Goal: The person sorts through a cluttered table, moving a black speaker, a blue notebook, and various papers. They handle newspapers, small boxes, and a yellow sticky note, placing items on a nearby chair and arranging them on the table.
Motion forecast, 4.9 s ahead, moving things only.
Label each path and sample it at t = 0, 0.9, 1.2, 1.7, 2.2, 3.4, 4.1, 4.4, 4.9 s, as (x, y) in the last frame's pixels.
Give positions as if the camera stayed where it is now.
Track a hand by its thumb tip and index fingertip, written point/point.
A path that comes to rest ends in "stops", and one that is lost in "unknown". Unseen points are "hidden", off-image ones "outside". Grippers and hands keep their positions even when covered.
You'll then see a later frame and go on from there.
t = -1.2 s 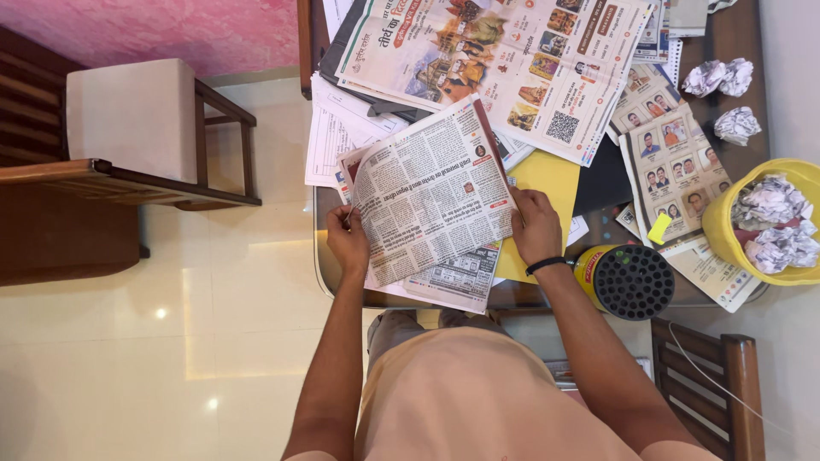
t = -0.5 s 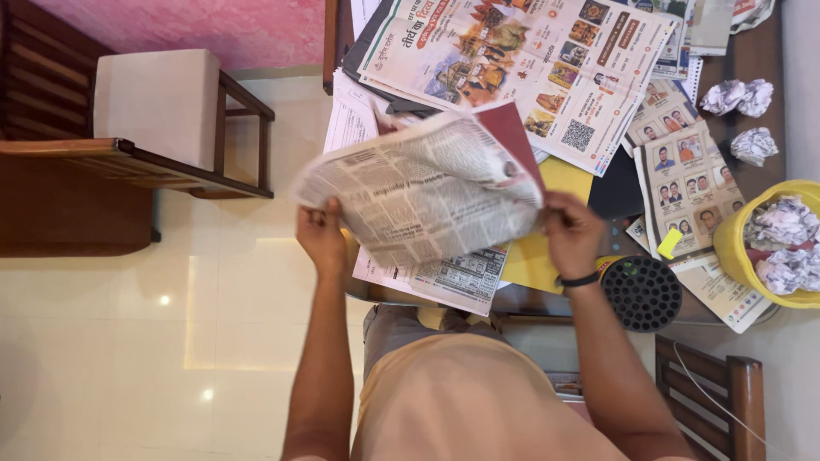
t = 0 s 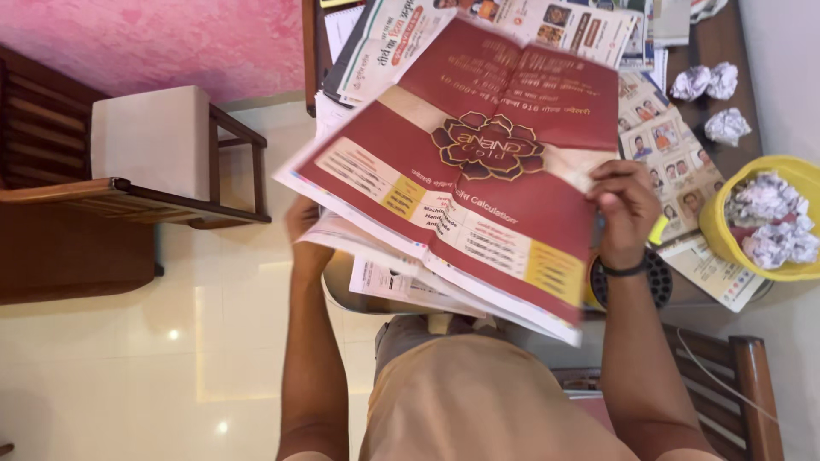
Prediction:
newspaper with maroon jewellery ad: (468, 173) (468, 162) (480, 149) (462, 117) (456, 109) (466, 120) (588, 191) (698, 188) (686, 197)
white newspaper with colourful pilgrimage ad: (416, 38) (416, 38) (416, 38) (416, 38) (391, 53) outside (462, 91) (505, 114) (496, 169)
left hand: (339, 202)/(335, 194) (408, 208)/(392, 190) (408, 194)/(404, 179) (356, 111)/(343, 104) (360, 100)/(349, 93) outside outside (436, 62)/(434, 27) (428, 132)/(424, 108)
right hand: (596, 189)/(593, 193) (480, 229)/(502, 200) (439, 196)/(453, 173) (396, 161)/(434, 134) (422, 145)/(430, 141) (427, 132)/(435, 132) (657, 158)/(690, 134) (778, 189)/(816, 153) (577, 184)/(603, 151)

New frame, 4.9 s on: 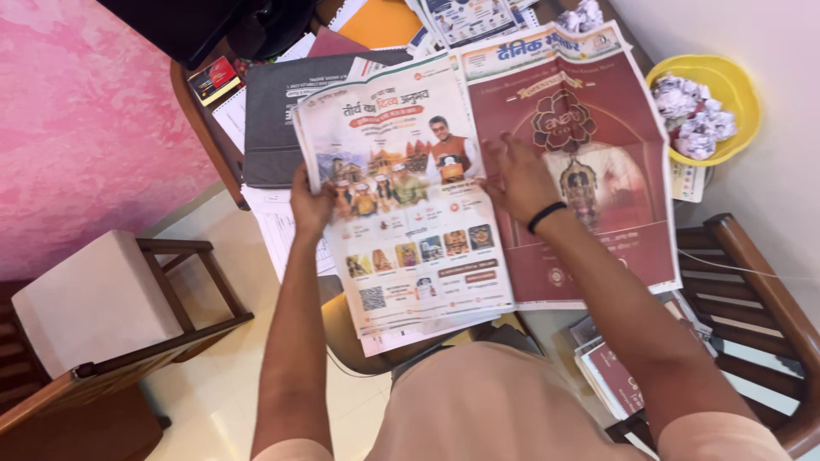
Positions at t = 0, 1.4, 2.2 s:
newspaper with maroon jewellery ad: (570, 166) (508, 163) (508, 163)
white newspaper with colourful pilgrimage ad: (404, 192) (380, 196) (365, 183)
left hand: (327, 183)/(312, 162) (310, 218)/(304, 210) (314, 205)/(312, 193)
right hand: (478, 181)/(487, 140) (413, 210)/(411, 174) (329, 203)/(333, 193)

